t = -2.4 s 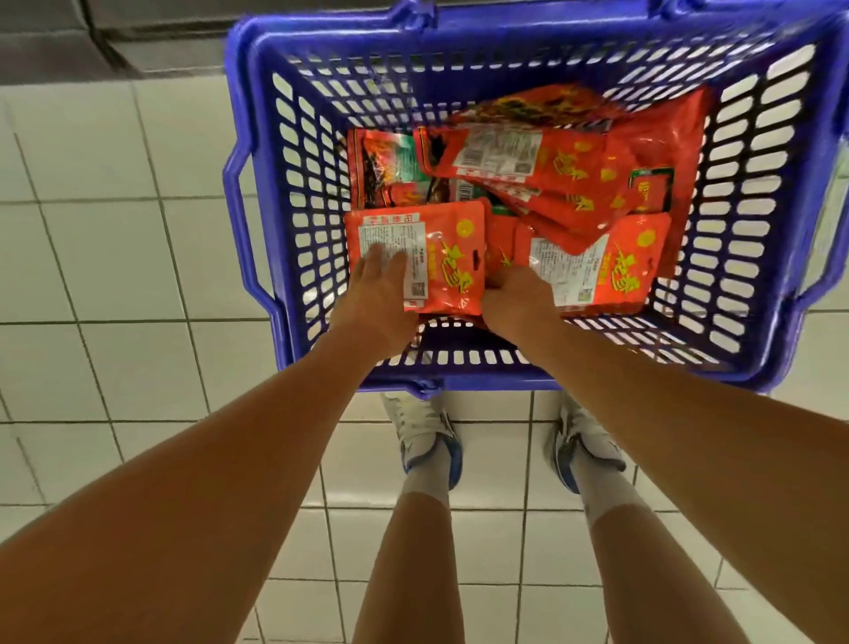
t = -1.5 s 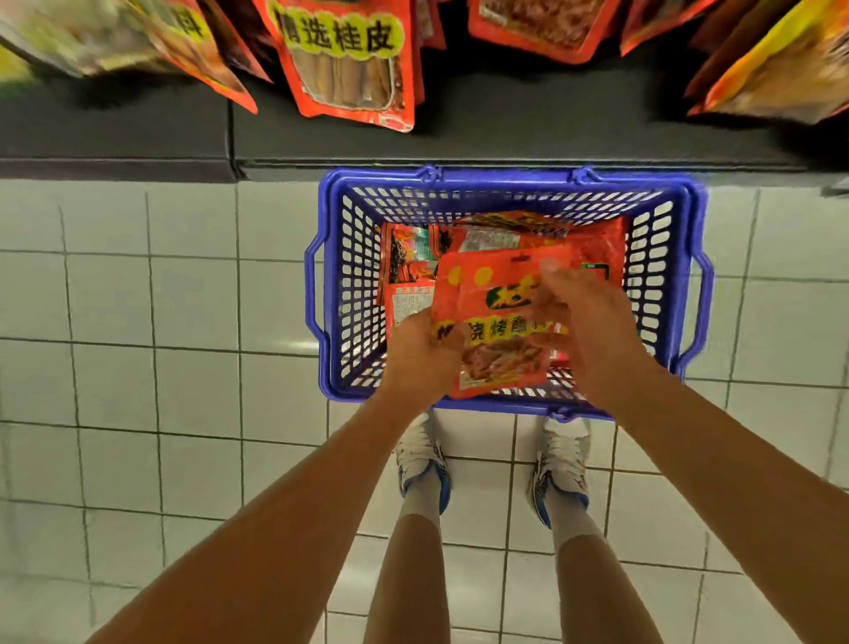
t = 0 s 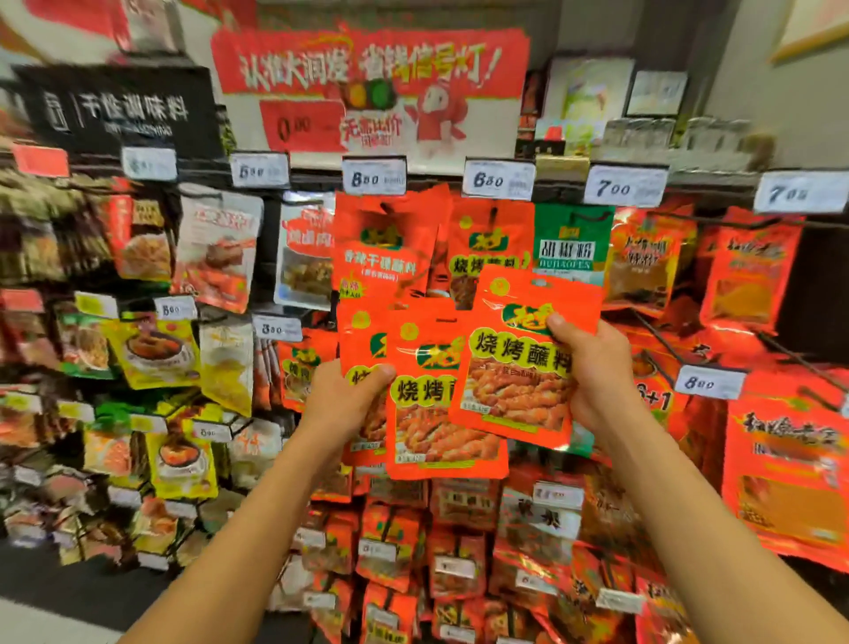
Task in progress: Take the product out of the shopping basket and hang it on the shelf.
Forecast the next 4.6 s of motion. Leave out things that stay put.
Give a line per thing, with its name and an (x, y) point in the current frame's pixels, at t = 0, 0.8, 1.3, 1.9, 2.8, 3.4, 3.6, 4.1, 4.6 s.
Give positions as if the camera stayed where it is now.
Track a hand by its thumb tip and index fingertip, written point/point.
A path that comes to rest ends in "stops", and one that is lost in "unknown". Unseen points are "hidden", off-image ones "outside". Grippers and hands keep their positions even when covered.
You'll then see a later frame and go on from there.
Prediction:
orange barbecue seasoning packet: (524, 356) (499, 277) (491, 278) (488, 275) (501, 269) hidden hidden hidden hidden
orange barbecue seasoning packet: (440, 396) (407, 340) (379, 341) (395, 334) (432, 333) (487, 288) (484, 282) (491, 281) hidden
orange barbecue seasoning packet: (367, 378) (335, 314) (303, 312) (316, 306) (350, 309) (387, 307) (360, 308) (388, 299) (488, 285)
left hand: (388, 370)/(378, 387) (359, 310)/(354, 324) (328, 313)/(332, 316) (341, 304)/(335, 321) (378, 306)/(373, 326) (385, 296)/(388, 298) (354, 296)/(356, 297) (368, 269)/(376, 288) (471, 242)/(476, 259)
right hand: (546, 322)/(546, 317) (517, 231)/(521, 244) (510, 232)/(515, 240) (512, 225)/(517, 243) (528, 235)/(535, 247) (510, 218)/(513, 226) (507, 225)/(508, 231) (527, 224)/(540, 236) (530, 222)/(537, 257)

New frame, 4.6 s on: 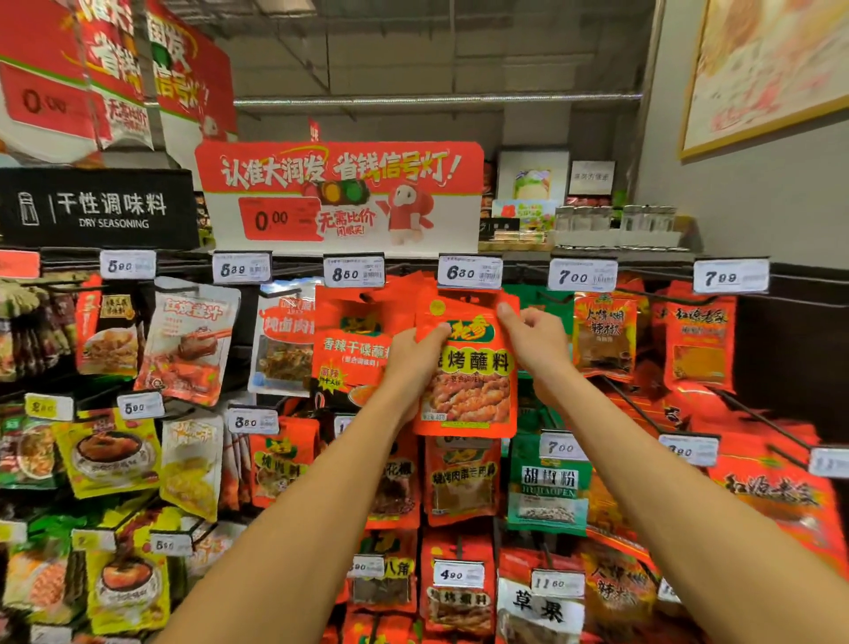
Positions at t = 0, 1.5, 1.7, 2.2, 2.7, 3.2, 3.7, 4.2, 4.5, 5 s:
orange barbecue seasoning packet: (467, 365) (464, 338) (465, 337) (468, 340) (476, 344) stops
left hand: (447, 324)/(453, 340) (445, 356)/(427, 341) (443, 345)/(435, 349) (448, 341)/(440, 351) (441, 385)/(456, 391) (413, 642)/outside outside outside outside outside
right hand: (501, 303)/(511, 335) (488, 337)/(502, 332) (484, 336)/(502, 337) (499, 346)/(496, 353) (529, 394)/(522, 404) outside outside outside outside outside

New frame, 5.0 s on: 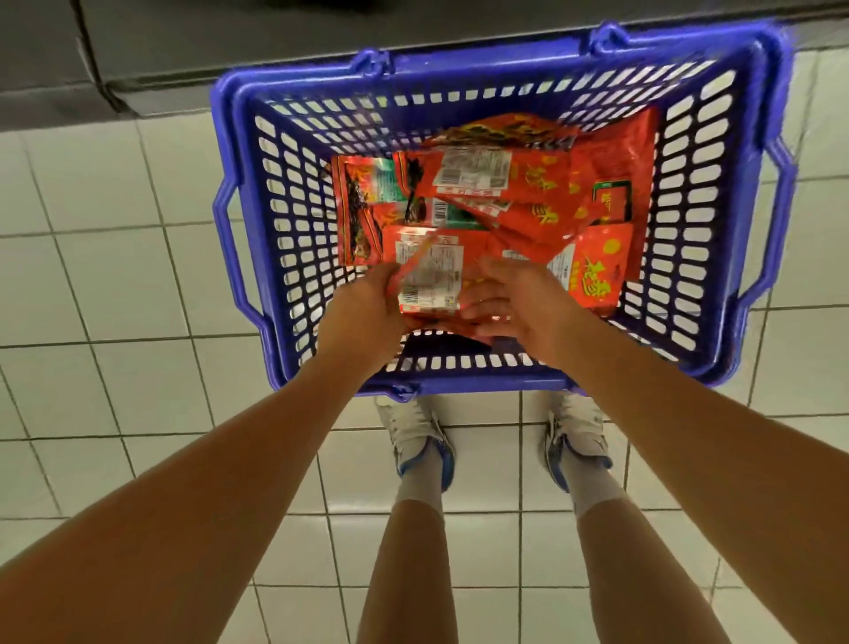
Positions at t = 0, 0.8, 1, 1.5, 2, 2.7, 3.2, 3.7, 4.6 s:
orange barbecue seasoning packet: (411, 263) (400, 264) (400, 276) (431, 242) (412, 276) hidden hidden hidden hidden
red spicy chili dip packet: (458, 328) (436, 324) (431, 322) (477, 290) (533, 273) hidden hidden hidden hidden
left hand: (401, 286)/(398, 269) (369, 296)/(385, 296) (370, 307)/(384, 300) (430, 279)/(431, 283) (452, 297)/(445, 249) unknown
right hand: (472, 267)/(460, 281) (464, 337)/(477, 332) (471, 326)/(476, 333) (494, 251)/(503, 282) (640, 112)/(598, 158) unknown

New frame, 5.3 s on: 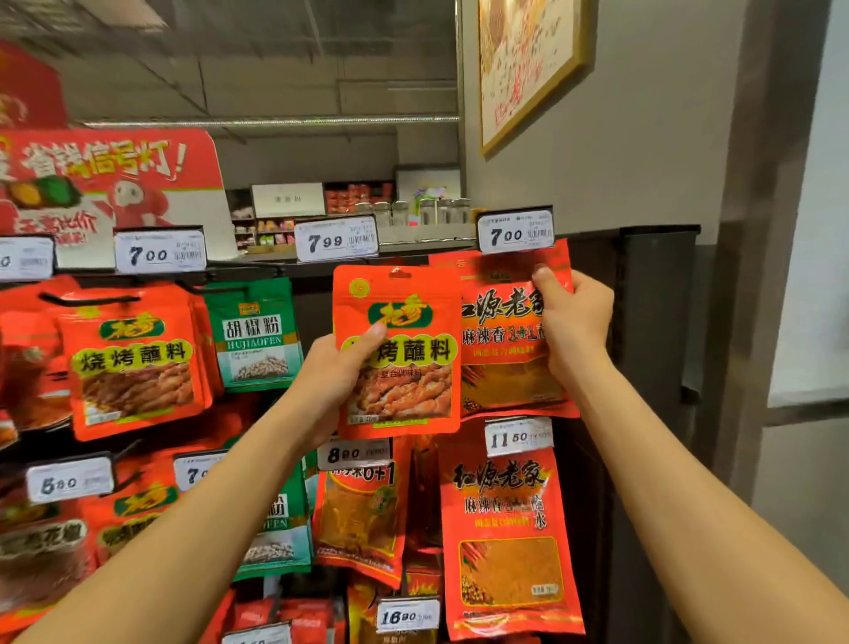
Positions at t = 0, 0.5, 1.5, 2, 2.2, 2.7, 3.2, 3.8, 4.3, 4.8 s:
orange barbecue seasoning packet: (397, 351) (406, 348) (329, 352) (266, 364) (183, 378) (15, 392) (32, 377) (33, 380) (83, 373) (116, 362)
red spicy chili dip packet: (509, 335) (512, 338) (464, 323) stops
left hand: (386, 324)/(393, 342) (393, 325)/(402, 337) (313, 329)/(328, 342) (253, 340)/(262, 350) (179, 358)/(185, 364) outside/(33, 352) (14, 313)/(52, 344) (15, 308)/outside (60, 339)/(65, 355) (96, 376)/(91, 341)
right hand: (539, 269)/(534, 295) (535, 266)/(532, 297) (498, 289)/(521, 305) (319, 318)/(313, 343) (233, 334)/(239, 354) (74, 339)/(101, 381) (101, 315)/(99, 349) (115, 288)/(122, 336) (142, 333)/(146, 352) (173, 334)/(182, 353)

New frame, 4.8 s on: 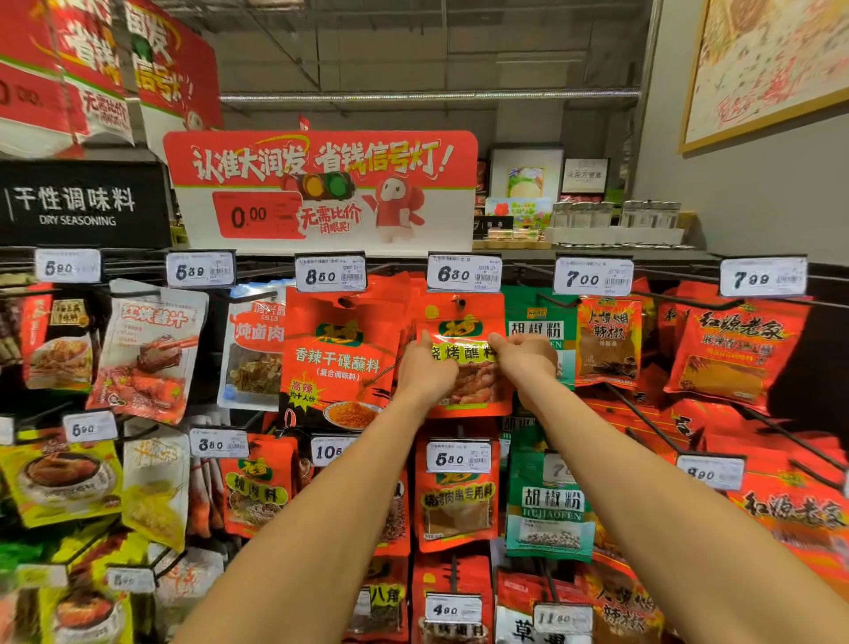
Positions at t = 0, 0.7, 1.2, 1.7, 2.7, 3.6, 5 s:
orange barbecue seasoning packet: hidden hidden hidden hidden hidden outside (487, 437)
orange barbecue seasoning packet: hidden hidden outside outside outside outside (337, 451)
left hand: (448, 364)/(422, 330) (412, 385)/(428, 384) outside outside outside outside (324, 419)/(331, 417)
right hand: (490, 331)/(497, 349) (530, 389)/(520, 397) outside outside outside outside (508, 380)/(504, 393)

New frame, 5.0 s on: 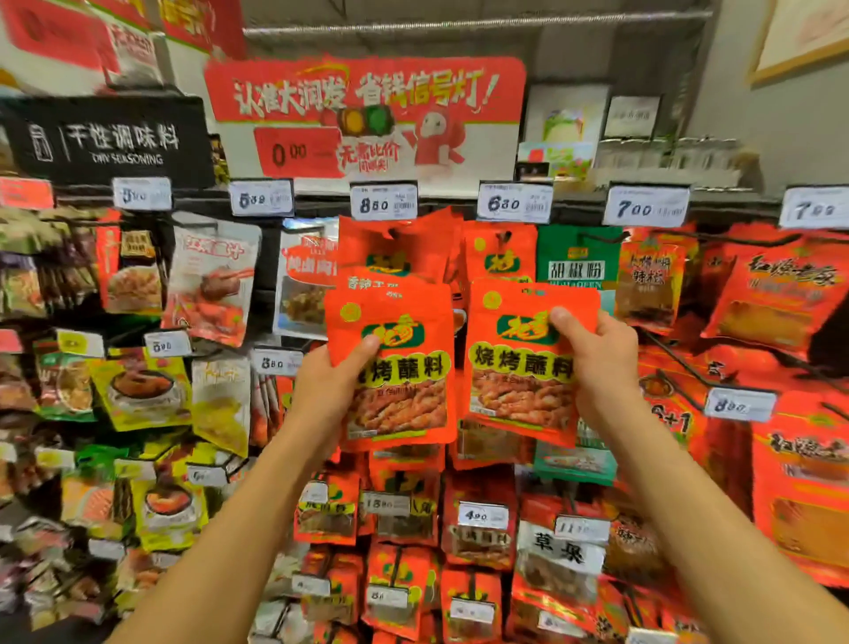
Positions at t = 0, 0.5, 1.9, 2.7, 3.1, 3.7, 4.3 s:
orange barbecue seasoning packet: (528, 361) (520, 304) hidden hidden hidden hidden hidden
orange barbecue seasoning packet: (391, 367) (449, 327) (498, 302) (499, 299) (496, 288) (498, 298) (498, 298)
left hand: (380, 338)/(386, 338) (439, 299)/(440, 309) (475, 232)/(476, 267) (482, 300)/(456, 271) (474, 298)/(462, 265) (462, 305)/(477, 306) (394, 536)/(408, 540)
right hand: (552, 310)/(547, 321) (527, 247)/(527, 262) (532, 224)/(536, 264) (533, 258)/(530, 280) (527, 261)/(525, 271) (560, 303)/(551, 311) (543, 553)/(538, 566)

